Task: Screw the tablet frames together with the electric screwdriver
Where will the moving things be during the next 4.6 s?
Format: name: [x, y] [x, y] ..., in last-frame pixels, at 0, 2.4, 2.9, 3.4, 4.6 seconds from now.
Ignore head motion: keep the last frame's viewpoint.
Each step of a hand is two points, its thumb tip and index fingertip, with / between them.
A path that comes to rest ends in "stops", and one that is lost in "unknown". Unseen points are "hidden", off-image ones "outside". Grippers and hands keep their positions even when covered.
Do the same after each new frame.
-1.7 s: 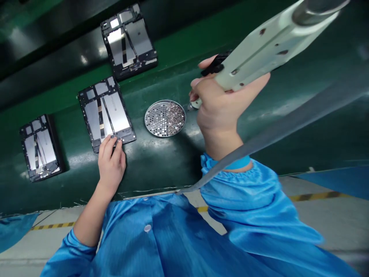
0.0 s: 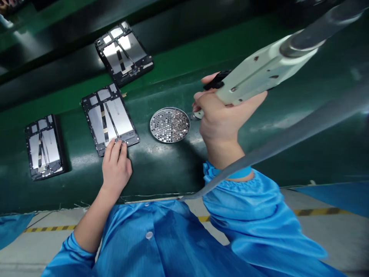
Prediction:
pale green electric screwdriver: [254, 76] [189, 99] [184, 105] [196, 95] [204, 83]
open black and silver tablet frame: [110, 120] [22, 104] [22, 104] [22, 104] hidden
open black and silver tablet frame: [124, 53] hidden [97, 102] [106, 127] [109, 111]
right hand: [196, 94]/[206, 93] [171, 103]/[167, 100] [164, 113]/[167, 108] [156, 99]/[180, 68] [168, 82]/[194, 63]

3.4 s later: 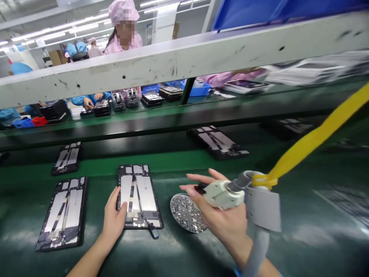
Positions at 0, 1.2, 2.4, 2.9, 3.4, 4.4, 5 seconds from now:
pale green electric screwdriver: [220, 195] [224, 187] [232, 193] [225, 197] [220, 200] [219, 200] [214, 200]
open black and silver tablet frame: [138, 196] [145, 185] [147, 184] [146, 185] [146, 185] [147, 184] [148, 183]
left hand: [125, 200]/[121, 187] [139, 216]/[136, 202] [164, 218]/[167, 220] [169, 224]/[168, 220] [168, 225]/[171, 212] [170, 222]/[167, 216] [172, 225]/[173, 221]
right hand: [188, 188]/[203, 172] [196, 178]/[211, 171] [197, 187]/[215, 176] [194, 190]/[210, 180] [189, 196]/[202, 184] [187, 197]/[204, 185] [181, 198]/[193, 182]

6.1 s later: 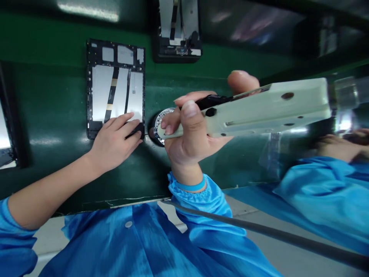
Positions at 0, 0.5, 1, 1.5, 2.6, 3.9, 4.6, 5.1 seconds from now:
pale green electric screwdriver: [251, 112] [242, 117] [222, 117] [267, 103] [301, 105] [284, 91] hidden hidden
open black and silver tablet frame: [116, 90] [117, 89] [114, 90] [111, 94] [111, 94] [104, 95] [110, 90] [109, 93]
left hand: [140, 139]/[140, 135] [140, 138]/[139, 136] [139, 138]/[138, 134] [106, 101]/[105, 84] [98, 99]/[96, 80] [115, 140]/[123, 130] [115, 137]/[121, 136] [113, 140]/[120, 135]
right hand: [186, 109]/[231, 86] [173, 116]/[204, 92] [160, 116]/[198, 88] [217, 91]/[260, 75] [210, 96]/[294, 51] [228, 84]/[276, 55] unknown

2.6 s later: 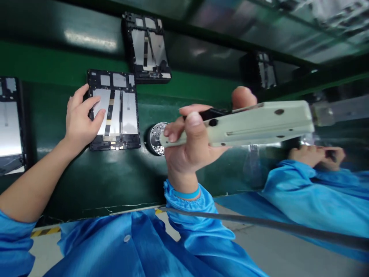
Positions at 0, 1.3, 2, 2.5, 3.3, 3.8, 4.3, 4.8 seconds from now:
pale green electric screwdriver: [245, 125] [241, 115] hidden hidden [255, 122] [239, 117] [179, 122] [175, 125]
open black and silver tablet frame: [114, 110] [108, 111] [114, 108] [112, 110] [108, 111] [103, 112] [99, 110] [99, 110]
left hand: [102, 114]/[102, 99] [116, 149]/[123, 140] [117, 146]/[122, 146] [114, 149]/[121, 145] [114, 152]/[123, 145] [115, 152]/[119, 148] stops
right hand: [189, 117]/[237, 92] [203, 109]/[233, 91] unknown

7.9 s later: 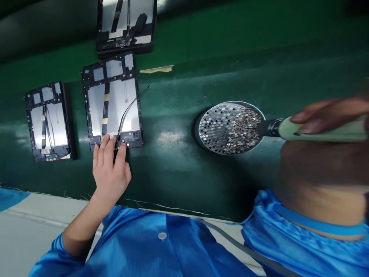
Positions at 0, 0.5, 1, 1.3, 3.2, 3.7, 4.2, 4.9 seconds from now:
pale green electric screwdriver: hidden hidden [334, 132] [335, 131] hidden hidden hidden outside
open black and silver tablet frame: [112, 102] [113, 103] [113, 101] [113, 102] [112, 107] [109, 112] [49, 76] outside
left hand: [119, 161]/[127, 142] [117, 160]/[127, 145] [119, 159]/[127, 144] [119, 161]/[127, 144] [110, 152]/[122, 146] [104, 151]/[98, 131] [14, 107]/[7, 98] outside

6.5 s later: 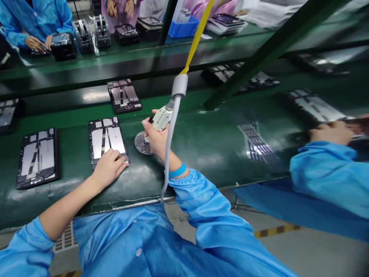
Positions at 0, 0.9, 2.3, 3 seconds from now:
pale green electric screwdriver: [162, 118] [163, 122] [145, 136] [166, 118]
left hand: [128, 164]/[125, 161] [126, 166]/[127, 166] [128, 163]/[130, 160] [104, 145]/[103, 139]
right hand: [144, 120]/[151, 113] [145, 123]/[155, 116] [125, 142]/[135, 132] [147, 120]/[159, 116]

